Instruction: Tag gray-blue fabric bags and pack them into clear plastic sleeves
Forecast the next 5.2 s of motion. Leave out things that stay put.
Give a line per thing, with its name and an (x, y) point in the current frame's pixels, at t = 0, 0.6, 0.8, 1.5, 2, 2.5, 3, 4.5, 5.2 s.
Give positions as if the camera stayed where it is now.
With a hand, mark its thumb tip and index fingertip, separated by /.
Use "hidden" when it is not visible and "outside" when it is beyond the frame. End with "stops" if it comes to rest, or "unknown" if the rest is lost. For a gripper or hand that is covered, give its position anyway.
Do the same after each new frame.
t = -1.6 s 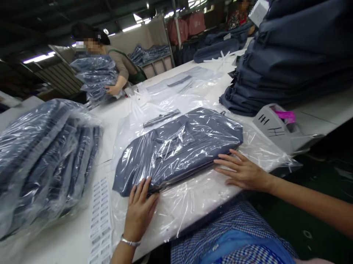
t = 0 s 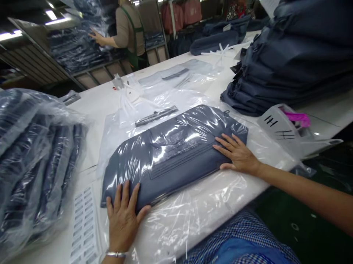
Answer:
gray-blue fabric bag in clear plastic sleeve: (174, 154) (174, 158) (175, 161) (174, 156) (188, 152) (190, 150) (190, 149) (167, 161) (167, 164)
left hand: (147, 203)/(138, 185) (154, 205)/(141, 184) (154, 204)/(141, 184) (149, 204)/(142, 185) (139, 230)/(134, 212) (108, 237)/(115, 220) (111, 192)/(109, 202) (140, 196)/(148, 185) (139, 197)/(149, 187)
right hand: (220, 168)/(214, 147) (234, 196)/(223, 183) (240, 219)/(228, 206) (201, 150)/(200, 150) (195, 148)/(196, 148) (195, 148)/(195, 148) (195, 147)/(197, 148) (208, 140)/(206, 138) (269, 131)/(260, 131)

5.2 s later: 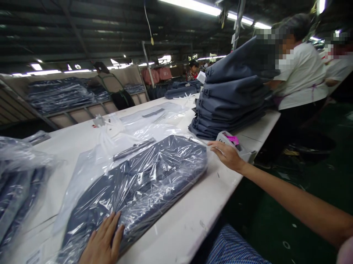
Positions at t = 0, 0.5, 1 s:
right hand: (214, 150)/(210, 151) (198, 147)/(201, 150) (198, 149)/(201, 149)

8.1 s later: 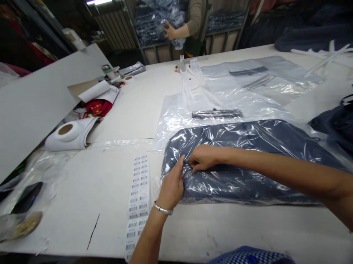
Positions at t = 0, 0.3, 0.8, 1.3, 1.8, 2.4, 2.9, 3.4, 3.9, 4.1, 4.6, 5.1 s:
gray-blue fabric bag in clear plastic sleeve: (248, 163) (247, 162) (257, 165) (268, 175) (282, 159) (272, 185) (253, 189) (259, 187) (274, 195) (275, 214) stops
strip of barcode labels: (139, 205) (139, 205) (139, 205) (139, 205) (139, 205) (139, 205) (139, 205) (139, 205) (139, 205) (140, 213) (140, 211) (141, 207)
left hand: (180, 175)/(184, 156) (180, 176)/(184, 156) (183, 169)/(181, 154) (243, 202)/(257, 182) (233, 176)/(250, 154) (229, 199)/(225, 184) outside (184, 175)/(183, 160) (153, 199)/(153, 186) (131, 223)/(122, 213) (139, 221)/(127, 209) (138, 187)/(127, 182)
right hand: (195, 172)/(197, 169) (192, 168)/(195, 159) (237, 187)/(239, 197) (270, 211)/(267, 202) unknown

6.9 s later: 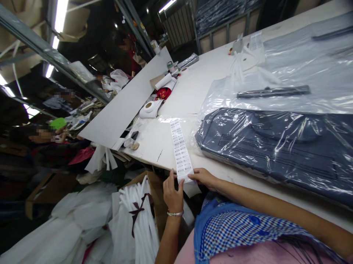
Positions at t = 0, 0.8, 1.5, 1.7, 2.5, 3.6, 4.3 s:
strip of barcode labels: (181, 154) (183, 150) (182, 154) (182, 156) (177, 138) stops
small white barcode sticker: hidden hidden (171, 172) (166, 169) (233, 157) (269, 130) (269, 132)
left hand: (183, 179)/(171, 170) (185, 177)/(175, 167) (167, 174)/(160, 172) (163, 172)/(154, 169) (229, 166)/(237, 156) (259, 126)/(264, 116) (262, 133)/(271, 123)
right hand: (187, 176)/(187, 177) (188, 177)/(188, 175) (188, 174)/(188, 172) (189, 171)/(188, 166) (240, 159)/(238, 162) (276, 133)/(279, 130) (274, 135)/(276, 131)

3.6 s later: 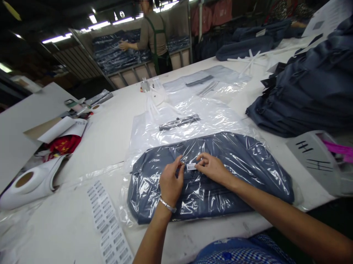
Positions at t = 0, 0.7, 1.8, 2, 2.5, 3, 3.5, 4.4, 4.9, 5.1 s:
gray-blue fabric bag in clear plastic sleeve: (210, 176) (210, 176) (214, 173) (217, 173) (179, 156) (95, 149) (99, 144) stops
strip of barcode labels: (109, 226) (109, 226) (109, 226) (109, 226) (109, 226) (109, 226) (118, 232) (117, 241) (122, 242) (122, 243)
small white barcode sticker: (191, 166) (192, 167) (191, 167) (193, 167) (154, 149) hidden hidden hidden hidden hidden
left hand: (182, 167)/(181, 156) (189, 169)/(190, 158) (138, 180)/(128, 177) (139, 180)/(133, 179) (105, 217)/(114, 208) unknown
right hand: (197, 166)/(197, 161) (197, 167)/(196, 162) (231, 205)/(218, 204) (222, 200)/(219, 192) (192, 159)/(191, 159) (102, 124)/(102, 125) (122, 196)/(127, 190) (117, 223)/(119, 225) (120, 214)/(119, 211) (118, 216)/(118, 214)

